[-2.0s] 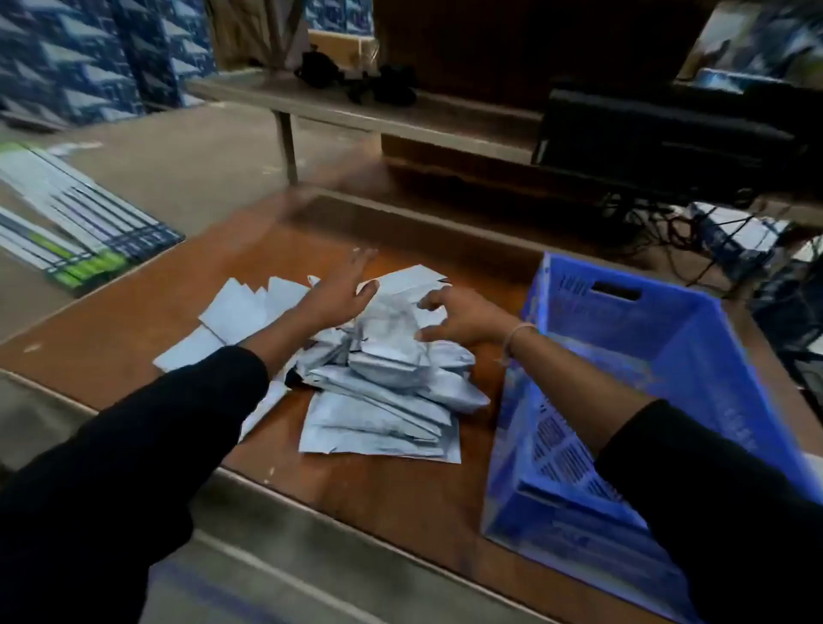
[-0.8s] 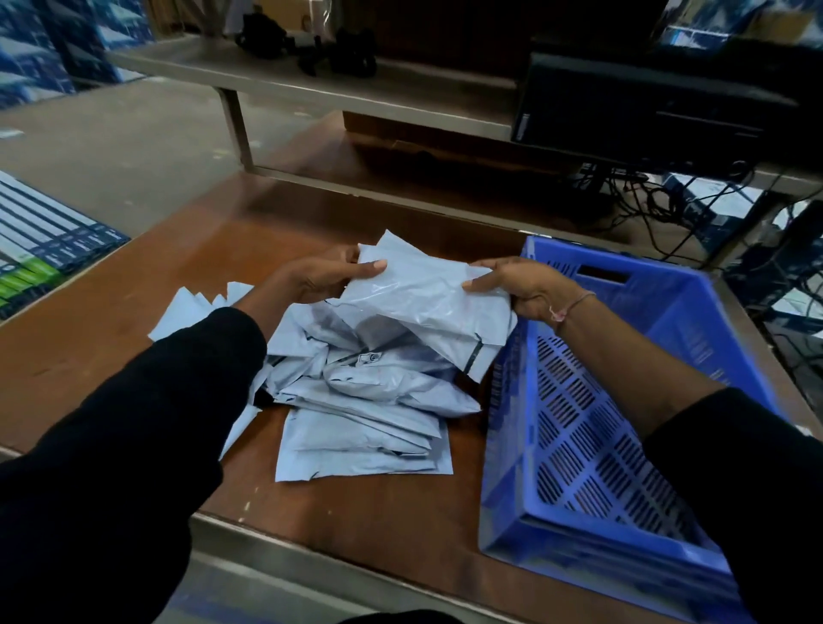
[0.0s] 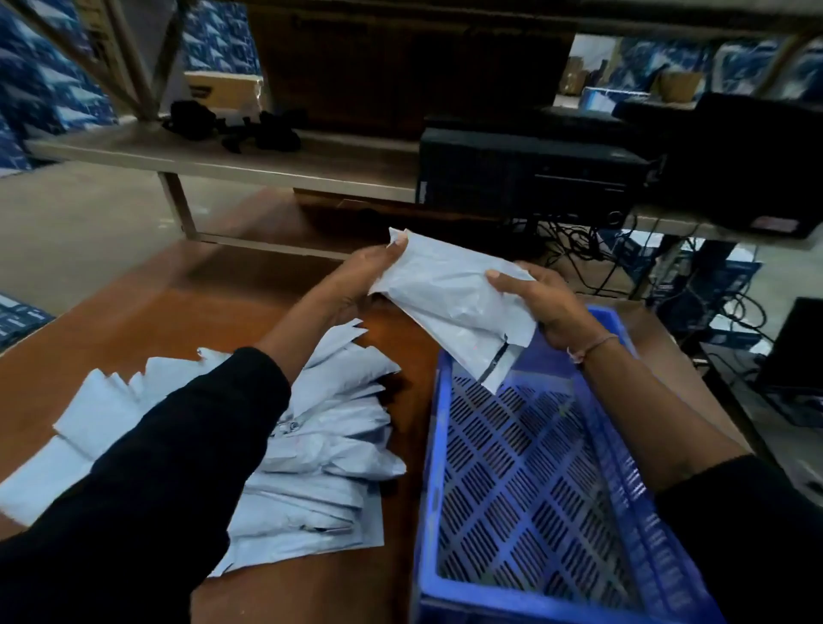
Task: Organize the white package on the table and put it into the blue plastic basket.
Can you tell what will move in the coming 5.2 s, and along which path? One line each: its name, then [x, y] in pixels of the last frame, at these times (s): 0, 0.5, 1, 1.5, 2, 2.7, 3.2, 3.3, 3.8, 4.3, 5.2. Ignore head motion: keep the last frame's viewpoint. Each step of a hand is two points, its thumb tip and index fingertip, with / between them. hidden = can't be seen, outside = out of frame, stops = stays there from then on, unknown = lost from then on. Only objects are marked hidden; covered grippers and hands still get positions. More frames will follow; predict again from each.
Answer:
bunch of white packages: [457, 304] [537, 326] [525, 357] [521, 398] [523, 380] [512, 389] stops
small white package: hidden hidden hidden hidden hidden hidden [316, 419] [316, 419] [320, 390] [282, 373] [388, 310]
white package: [315, 453] [315, 453] [315, 453] [315, 453] [315, 453] [315, 453] [315, 453] [315, 453] [315, 453] [331, 443] [490, 288]
left hand: [406, 240]/[416, 257] [511, 300]/[514, 280] [486, 350]/[503, 333] [477, 400]/[486, 382] [485, 380]/[494, 358] [469, 332]/[470, 321] [325, 369]/[324, 364] [311, 379]/[312, 372] [321, 411]/[315, 386] [282, 370]/[272, 366] [382, 316]/[375, 321]
right hand: [487, 279]/[487, 281] [557, 353]/[557, 335] [558, 369]/[557, 344] [541, 433]/[550, 388] [548, 410]/[554, 367] [534, 354]/[529, 340] [368, 421]/[357, 407] [367, 413]/[355, 403] [355, 400]/[352, 377] [323, 481]/[333, 440] [484, 311]/[477, 301]

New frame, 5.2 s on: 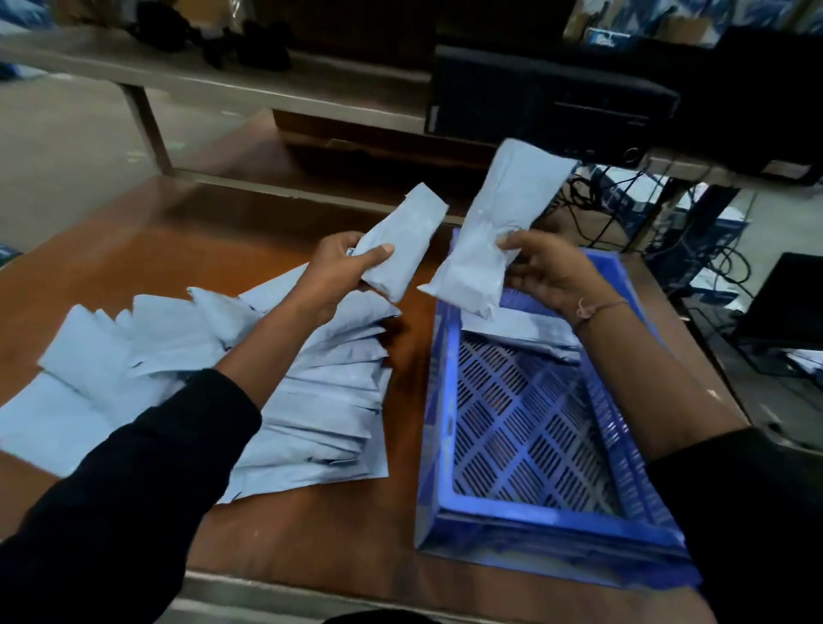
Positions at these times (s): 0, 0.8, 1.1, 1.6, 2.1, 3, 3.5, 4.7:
small white package: [401, 241] [494, 244] [511, 258] [536, 285] [532, 293] [516, 295] stops
white package: [499, 228] [516, 310] [511, 310] [522, 318] stops
white package with black stripe: hidden hidden hidden hidden hidden hidden [311, 324] [235, 285]
white package: hidden hidden hidden hidden hidden hidden [330, 354] [306, 336]
left hand: [391, 250]/[384, 256] [483, 248]/[470, 247] [500, 259]/[487, 256] [525, 276]/[515, 270] [507, 294]/[514, 281] [415, 263]/[419, 257] [287, 316]/[292, 309] [213, 274]/[201, 270]
right hand: [498, 247]/[490, 237] [519, 304]/[523, 309] [542, 330]/[551, 298] [553, 321]/[576, 269] [552, 305]/[564, 285] [477, 283]/[471, 270] [349, 343]/[350, 319] [328, 344]/[327, 321]

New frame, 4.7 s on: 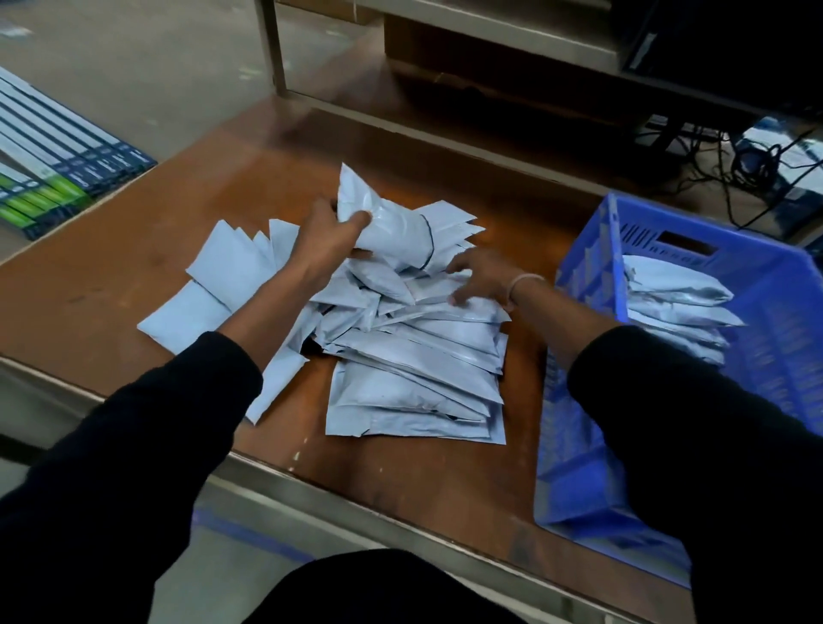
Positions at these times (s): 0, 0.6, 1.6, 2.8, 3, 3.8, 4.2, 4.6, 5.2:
white package with black stripe: [386, 224] [405, 201] [492, 211] [753, 303] [708, 329] [676, 355] [657, 352] stops
white package: [431, 287] [463, 266] [496, 238] [709, 316] [669, 338] [630, 372] [621, 373] stops
white package: [444, 313] [444, 313] [444, 313] [444, 313] [444, 313] [444, 313] [444, 313] [444, 313] [462, 286]
left hand: [371, 210]/[350, 203] [378, 199]/[367, 178] [471, 194]/[460, 170] [692, 294]/[723, 264] [650, 328]/[686, 296] [640, 377]/[635, 335] [685, 278]/[675, 265] [487, 256]/[479, 253] [463, 318]/[449, 288]
right hand: [455, 300]/[453, 275] [523, 255]/[498, 248] [530, 215]/[558, 175] [805, 346]/[810, 314] [748, 374]/[750, 331] [714, 393]/[719, 362] [695, 304]/[699, 298] [533, 280]/[535, 272] [496, 279]/[480, 276]

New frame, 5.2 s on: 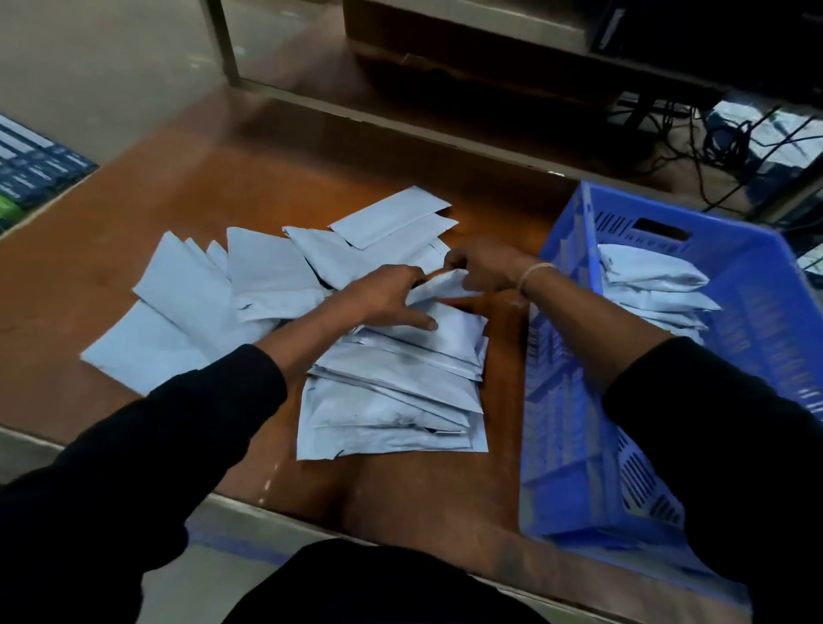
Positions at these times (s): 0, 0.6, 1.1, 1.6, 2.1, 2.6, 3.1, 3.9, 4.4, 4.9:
white package: [435, 287] [384, 245] [382, 253] [444, 270] [503, 247] [662, 221] [731, 312] [664, 341] [669, 355] hidden
white package: [435, 332] [436, 325] [471, 300] [500, 226] [522, 238] [669, 202] [736, 299] [667, 321] stops
left hand: [436, 323]/[420, 291] [383, 227]/[378, 215] [373, 237]/[372, 226] [429, 243]/[438, 236] [530, 237]/[498, 214] [608, 221]/[652, 166] [670, 288]/[696, 269] [616, 349]/[628, 300] [627, 260]/[618, 246] [425, 261]/[418, 257]
right hand: [468, 279]/[452, 276] [439, 332]/[433, 304] [471, 303]/[489, 299] [530, 246]/[529, 245] [549, 255]/[558, 286] [674, 234]/[706, 150] [762, 333]/[779, 310] [678, 369]/[697, 327] [678, 276]/[682, 264] [465, 298]/[470, 286]

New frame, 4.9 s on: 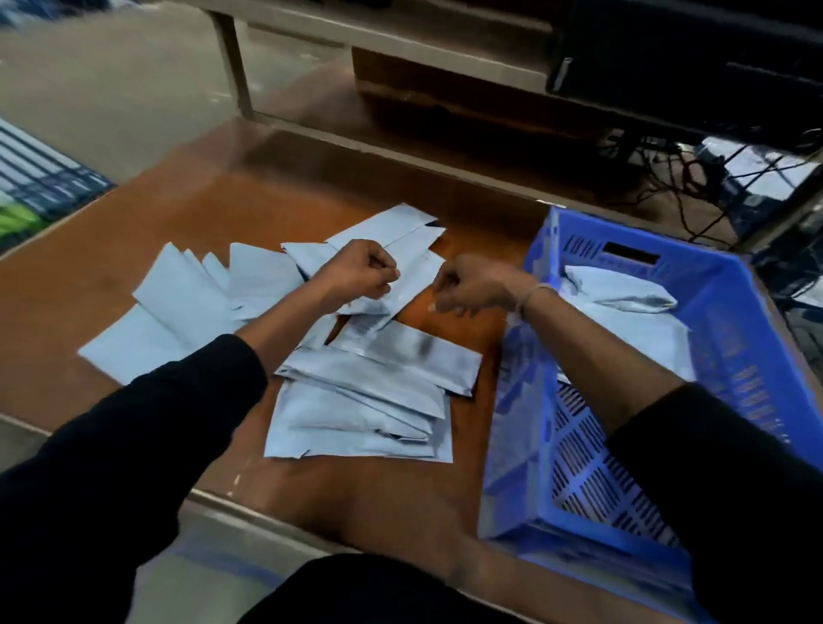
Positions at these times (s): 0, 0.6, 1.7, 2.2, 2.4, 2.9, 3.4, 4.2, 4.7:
white package: [411, 354] [426, 352] [364, 259] [382, 286] [410, 284] [438, 253] [657, 227] [623, 290] [631, 294]
white package: [366, 378] [366, 378] [400, 351] [407, 308] [415, 303] [431, 269] [626, 236] [605, 280] [612, 284]
left hand: [396, 275]/[391, 271] [381, 347]/[387, 325] [347, 270]/[347, 249] [399, 255]/[409, 272] [428, 298]/[427, 280] [429, 256]/[448, 239] [590, 229]/[613, 201] [576, 294]/[599, 268] [598, 307]/[604, 267]
right hand: [430, 309]/[437, 298] [425, 359]/[432, 350] [415, 345]/[399, 348] [437, 282]/[443, 237] [448, 273]/[465, 233] [496, 244]/[493, 222] [724, 242]/[726, 226] [660, 318]/[658, 286] [668, 309]/[661, 268]

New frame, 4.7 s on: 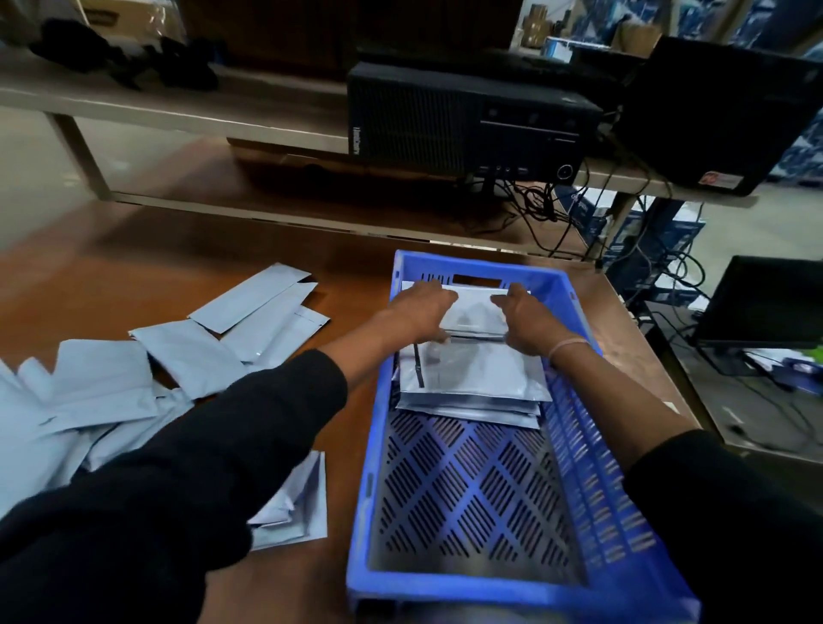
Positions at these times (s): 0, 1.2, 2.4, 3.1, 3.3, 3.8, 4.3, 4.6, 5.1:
white package: [471, 320] [428, 342] hidden hidden hidden hidden hidden hidden hidden
white package: hidden [270, 439] [147, 334] [122, 286] [194, 279] [292, 283] [397, 255] [478, 280] [487, 330]
white package with black stripe: [190, 356] [190, 356] [190, 351] [241, 343] [229, 369] [276, 328] [382, 289] [477, 301] [491, 345]
left hand: [445, 338]/[447, 300] [208, 468]/[228, 433] [61, 346]/[56, 307] [80, 304]/[66, 275] [131, 310]/[149, 284] [243, 344]/[257, 310] [356, 290]/[375, 261] [437, 311]/[471, 253] [453, 359]/[469, 317]
right hand: [507, 328]/[496, 291] [270, 432]/[279, 430] [166, 381]/[200, 350] [245, 316]/[227, 309] [233, 327]/[223, 320] [298, 286]/[307, 268] [431, 302]/[434, 244] [520, 316]/[537, 284] [542, 367]/[548, 332]

